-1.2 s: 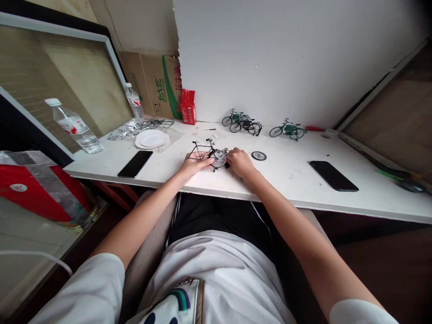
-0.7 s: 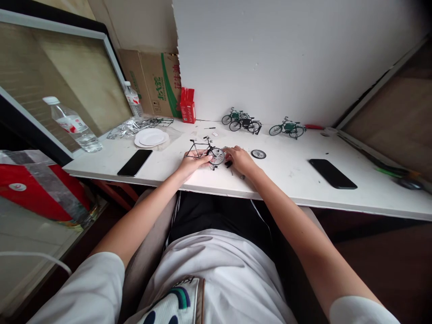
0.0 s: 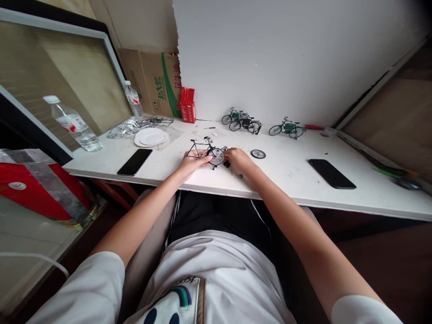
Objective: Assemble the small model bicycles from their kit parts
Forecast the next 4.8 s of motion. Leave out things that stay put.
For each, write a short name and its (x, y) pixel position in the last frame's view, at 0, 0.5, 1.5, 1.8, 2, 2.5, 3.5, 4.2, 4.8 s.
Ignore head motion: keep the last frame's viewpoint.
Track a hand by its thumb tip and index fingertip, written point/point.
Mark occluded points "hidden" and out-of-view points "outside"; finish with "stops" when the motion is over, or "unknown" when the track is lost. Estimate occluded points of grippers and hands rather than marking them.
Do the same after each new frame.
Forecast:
partly assembled black model bicycle: (205, 151) (202, 150) (205, 154) (206, 155) (207, 155) (208, 157) stops
right hand: (227, 158)/(224, 162) (226, 154)/(217, 148) (221, 163)/(219, 163) (221, 164)/(219, 163) (221, 163)/(219, 163) (222, 162)/(222, 163) (224, 159)/(226, 167) (222, 163)/(223, 166) (222, 163)/(223, 165)

